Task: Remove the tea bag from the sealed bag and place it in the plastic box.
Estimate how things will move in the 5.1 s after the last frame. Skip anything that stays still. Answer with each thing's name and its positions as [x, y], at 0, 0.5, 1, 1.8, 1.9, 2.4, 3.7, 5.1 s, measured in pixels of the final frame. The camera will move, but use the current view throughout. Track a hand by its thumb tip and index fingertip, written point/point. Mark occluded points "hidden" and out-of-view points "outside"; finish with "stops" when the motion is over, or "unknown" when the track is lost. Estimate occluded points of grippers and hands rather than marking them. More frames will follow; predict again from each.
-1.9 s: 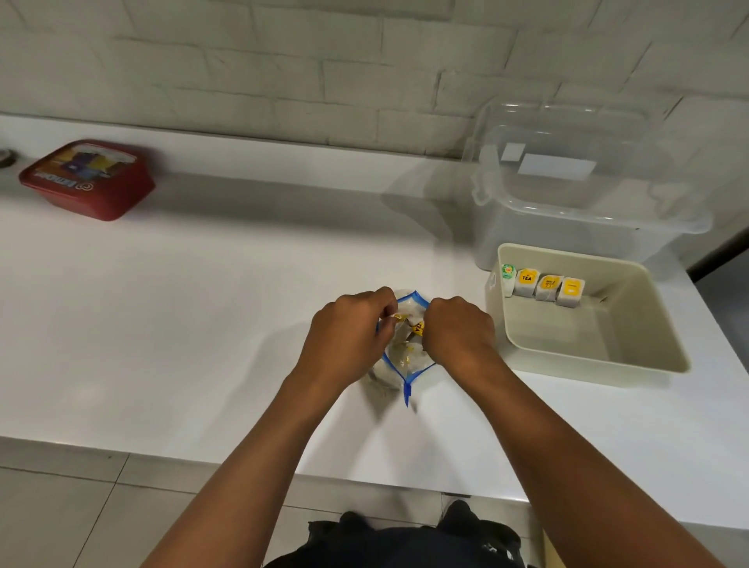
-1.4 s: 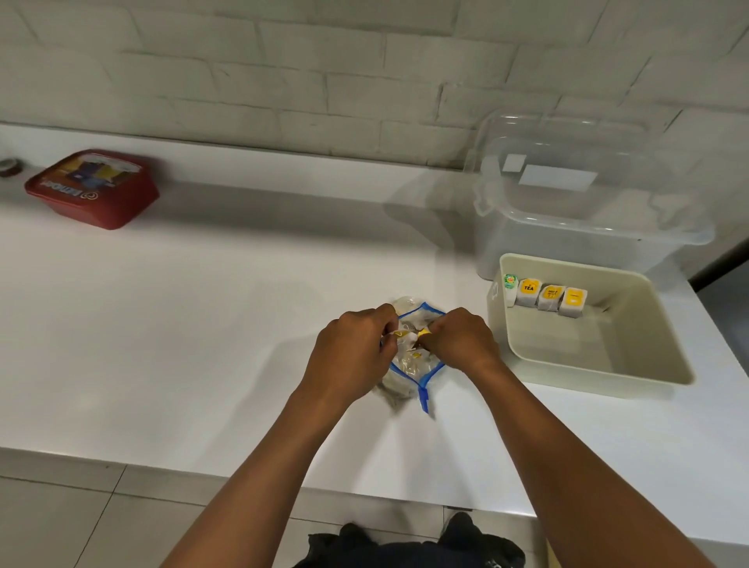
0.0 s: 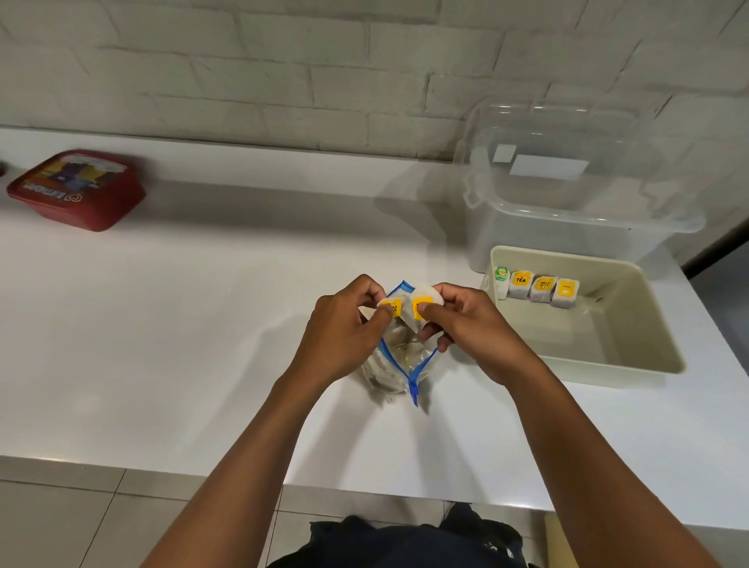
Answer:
tea bag with yellow tag: [391, 308] [397, 294] [476, 275] [572, 268] [556, 267] [406, 260] [565, 255] hidden
tea bag with yellow tag: [424, 308] [425, 308] [504, 291] [629, 261] [621, 241] [456, 257] [592, 259] [608, 300]
left hand: [385, 303]/[380, 307] [391, 288]/[387, 293] [478, 264]/[479, 263] [567, 259]/[566, 264] [552, 258]/[552, 263] [390, 251]/[400, 257] [561, 249]/[561, 249] [577, 281]/[571, 283]
right hand: [422, 305]/[413, 301] [433, 298]/[432, 306] [522, 282]/[519, 281] [644, 244]/[643, 245] [639, 228]/[637, 226] [463, 250]/[464, 252] [598, 247]/[598, 251] [623, 279]/[615, 276]

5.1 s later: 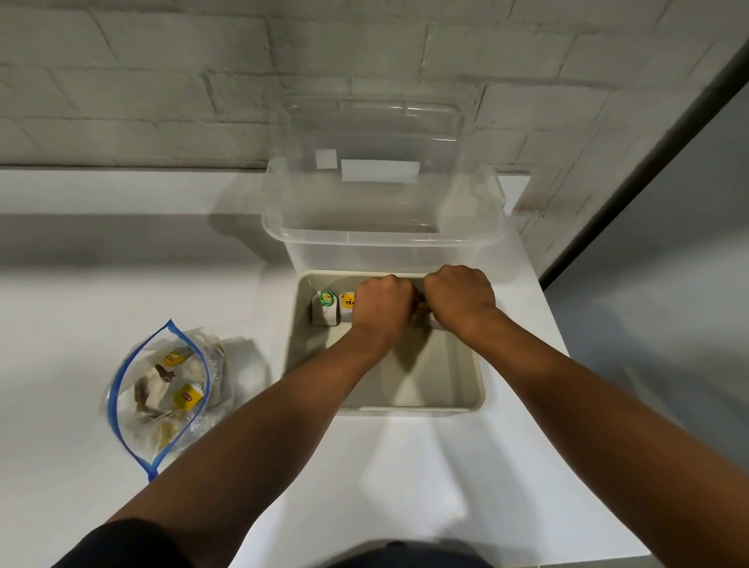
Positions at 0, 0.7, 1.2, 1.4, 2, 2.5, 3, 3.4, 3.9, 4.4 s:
left hand: [403, 300]/[401, 301] [397, 299]/[399, 301] [388, 326]/[391, 317] [397, 348]/[410, 318] [403, 338]/[422, 303] [396, 343]/[407, 314] [368, 338]/[380, 321] [361, 325]/[380, 299] [354, 326]/[384, 288] [367, 334]/[394, 299]
right hand: [441, 296]/[438, 292] [446, 301]/[439, 298] [441, 343]/[428, 336] [421, 345]/[419, 326] [421, 339]/[425, 317] [421, 348]/[419, 319] [405, 348]/[397, 326] [390, 339]/[382, 318] [391, 335]/[380, 308] [409, 333]/[406, 316]

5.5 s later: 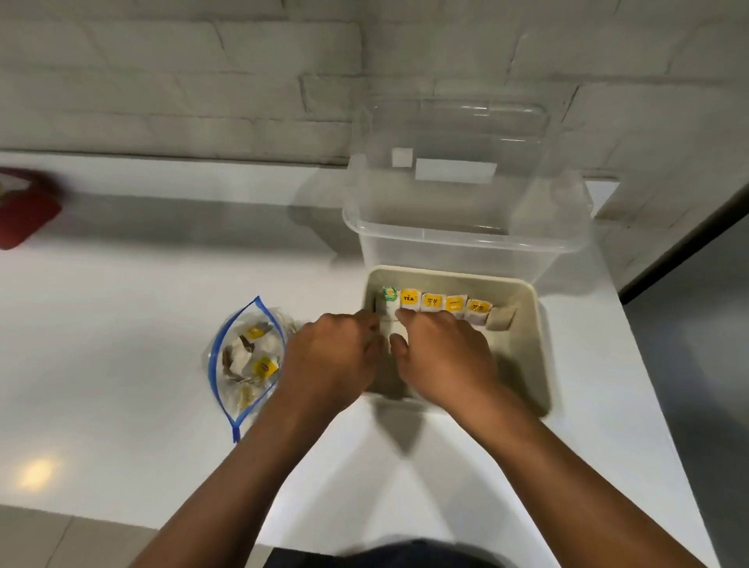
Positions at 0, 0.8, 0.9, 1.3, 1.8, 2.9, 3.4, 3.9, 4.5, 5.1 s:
clear zip bag with blue seal: [249, 364] [241, 369] [245, 367] [239, 376] [241, 361] stops
tea bag with dangling yellow tag: hidden [239, 359] [242, 358] [229, 356] [205, 341] [199, 348] [167, 333] [168, 311] [322, 262] [408, 306]
tea bag with yellow tag: hidden hidden hidden hidden hidden hidden [231, 335] [219, 297] [401, 279] [464, 303]
left hand: [372, 330]/[368, 323] [214, 391]/[206, 380] [217, 396]/[211, 382] [206, 380]/[214, 354] [182, 352]/[183, 343] [182, 335]/[203, 331] [162, 305]/[170, 311] [161, 280]/[177, 287] [329, 257]/[341, 245] [405, 300]/[412, 292]
right hand: [385, 331]/[387, 316] [258, 370]/[252, 340] [255, 369]/[257, 343] [243, 350]/[244, 352] [217, 328]/[218, 333] [250, 357]/[261, 352] [231, 321]/[231, 323] [237, 286]/[236, 287] [412, 282]/[403, 245] [477, 300]/[472, 291]

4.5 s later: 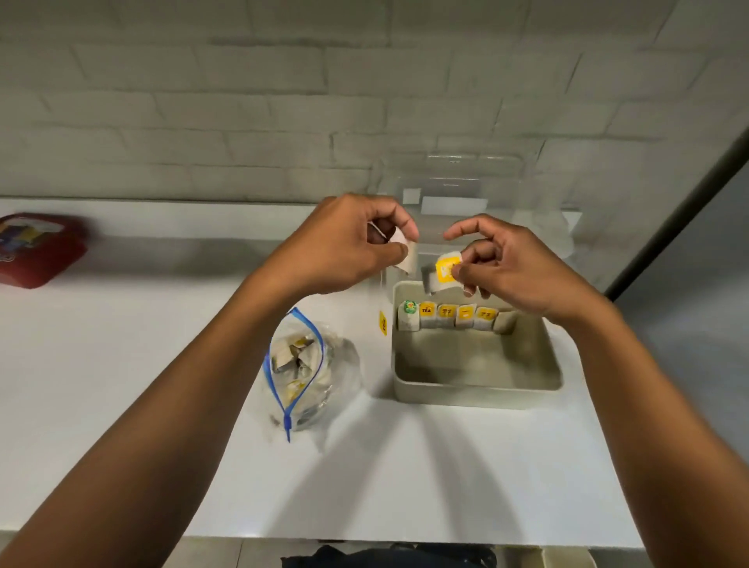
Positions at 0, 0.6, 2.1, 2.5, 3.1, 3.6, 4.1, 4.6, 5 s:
tea bag with dangling yellow tag: [403, 252] [437, 306] [412, 327] [412, 327] [411, 322] [407, 324] [406, 324] stops
tea bag with yellow tag: [446, 272] [481, 302] [426, 321] [429, 317] [424, 323] stops
left hand: [404, 251]/[415, 240] [433, 302]/[439, 295] [404, 296]/[405, 304] [403, 299]/[404, 301] [394, 310]/[393, 314] [394, 321]/[397, 318] [394, 322]/[396, 317] [287, 363]/[293, 356] [269, 376]/[261, 346]
right hand: [456, 272]/[447, 246] [492, 298]/[487, 291] [441, 309]/[432, 304] [443, 331]/[447, 336] [436, 332]/[429, 324] [420, 335]/[408, 340] [417, 327]/[398, 316] [359, 324]/[346, 323] [296, 369]/[290, 368]

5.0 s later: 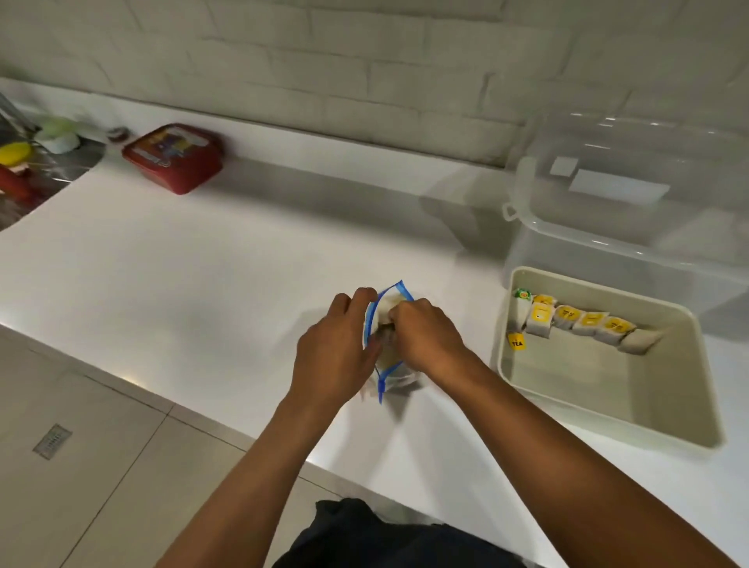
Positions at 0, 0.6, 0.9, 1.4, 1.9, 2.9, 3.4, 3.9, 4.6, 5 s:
clear zip bag with blue seal: [389, 342] [384, 348] [375, 353] [369, 345] [377, 344] stops
tea bag with yellow tag: hidden hidden hidden [364, 320] [364, 308] [360, 319] [347, 297] [363, 297] [350, 299] [353, 300]
white tea bag: hidden hidden hidden hidden hidden hidden [381, 319] [400, 316] [385, 322] [383, 321]
left hand: [375, 334]/[373, 302] [367, 342]/[370, 346] [351, 343]/[357, 330] [350, 343]/[354, 312] [349, 294]/[343, 292] [354, 312]/[353, 314] [341, 285]/[338, 292] [352, 281]/[355, 281] [343, 285]/[352, 274] [347, 286]/[357, 271]
right hand: [399, 333]/[392, 329] [388, 345]/[394, 331] [383, 330]/[391, 331] [373, 318]/[372, 324] [385, 298]/[385, 308] [377, 340]/[382, 339] [383, 304]/[385, 317] [409, 289]/[415, 291] [401, 310]/[384, 307] [386, 305]/[385, 303]

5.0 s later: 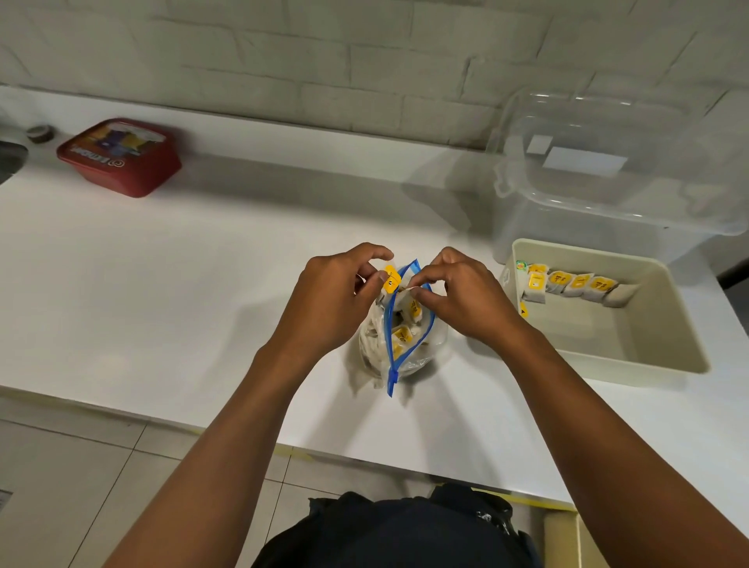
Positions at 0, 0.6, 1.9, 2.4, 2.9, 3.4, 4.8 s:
tea bag with yellow tag: [390, 282] [417, 265] [565, 304] [563, 296] [561, 293] stops
white tea bag: [410, 303] [447, 277] [590, 308] [594, 302] [587, 299] [591, 294] [578, 296]
left hand: [383, 269]/[390, 253] [407, 245]/[425, 239] [561, 290]/[574, 292] [563, 275]/[568, 271] [556, 273]/[557, 272] [560, 273]/[559, 271] [554, 306]/[555, 300]
right hand: [411, 287]/[408, 285] [459, 264]/[456, 256] [600, 289]/[589, 293] [601, 283]/[599, 290] [594, 277]/[588, 281] [603, 271]/[599, 271] [595, 312]/[588, 302]

